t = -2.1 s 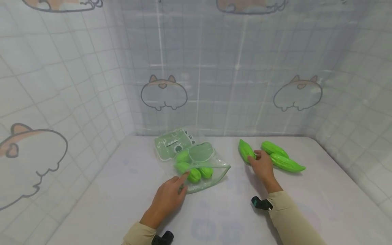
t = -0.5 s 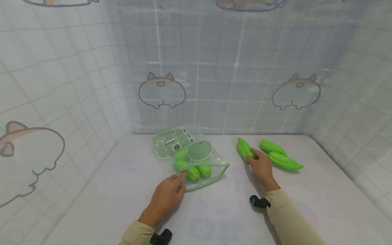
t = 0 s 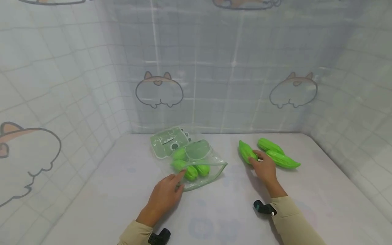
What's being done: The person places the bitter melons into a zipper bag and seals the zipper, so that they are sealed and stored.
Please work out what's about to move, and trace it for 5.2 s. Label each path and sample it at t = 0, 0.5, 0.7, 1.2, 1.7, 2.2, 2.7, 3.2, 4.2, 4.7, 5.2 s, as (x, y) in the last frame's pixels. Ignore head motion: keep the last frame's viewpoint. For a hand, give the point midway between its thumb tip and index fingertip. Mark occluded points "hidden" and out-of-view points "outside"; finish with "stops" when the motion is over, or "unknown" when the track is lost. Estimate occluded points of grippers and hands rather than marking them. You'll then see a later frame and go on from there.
green bitter melon: (247, 152) (247, 155) (246, 159) (244, 163) (241, 165) (235, 173) (225, 180) (223, 180) (219, 179) (217, 179) (215, 179)
right hand: (248, 155) (247, 159) (247, 162) (246, 165) (245, 169) (240, 174) (228, 182) (225, 183) (220, 183) (217, 183) (215, 182)

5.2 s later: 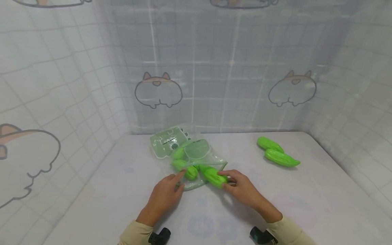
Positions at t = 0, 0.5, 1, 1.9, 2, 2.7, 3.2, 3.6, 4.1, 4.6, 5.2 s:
green bitter melon: (214, 177) (212, 176) (210, 175) (209, 175) (208, 174) (206, 173) (203, 171) stops
right hand: (214, 180) (212, 179) (209, 178) (207, 177) (207, 176) (205, 175) (205, 176) (205, 177) (213, 177) (234, 164) (256, 156)

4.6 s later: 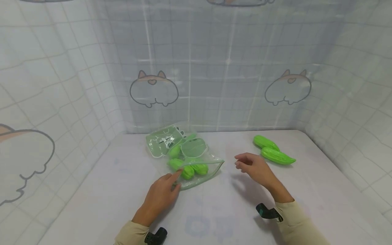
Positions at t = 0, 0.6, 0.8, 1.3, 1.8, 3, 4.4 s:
green bitter melon: (277, 157) (277, 157) (277, 157) (277, 157) (277, 157) (276, 157) (265, 155)
right hand: (231, 163) (252, 154) (257, 153) (278, 150) (294, 151) (285, 155) (269, 155)

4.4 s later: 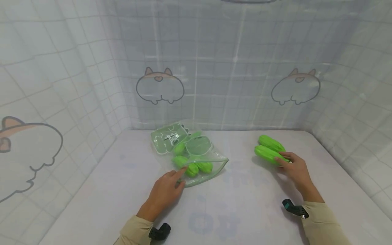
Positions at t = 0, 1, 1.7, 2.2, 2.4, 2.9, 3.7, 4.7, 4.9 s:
green bitter melon: (271, 156) (261, 156) (253, 157) (244, 160) (241, 161) (236, 166) (220, 174) (214, 173) (214, 173)
right hand: (274, 156) (262, 156) (254, 157) (246, 160) (243, 162) (237, 167) (223, 175) (215, 177) (213, 177)

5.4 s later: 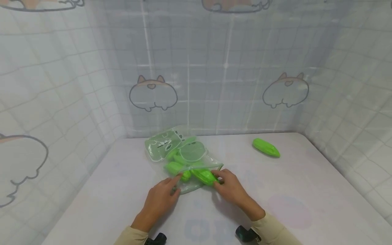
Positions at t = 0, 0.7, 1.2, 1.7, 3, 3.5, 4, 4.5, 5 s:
right hand: (208, 178) (208, 181) (206, 183) (206, 180) (214, 177) (230, 167) (248, 158) (261, 152) (274, 145)

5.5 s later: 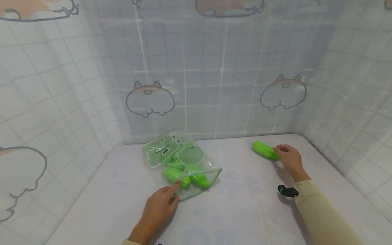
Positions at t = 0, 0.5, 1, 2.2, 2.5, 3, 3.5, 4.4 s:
green bitter melon: (265, 150) (265, 150) (265, 149) (266, 149) (265, 149) (257, 152) (252, 156) (238, 169)
right hand: (273, 148) (268, 149) (270, 150) (270, 150) (268, 150) (259, 153) (252, 156) (238, 171)

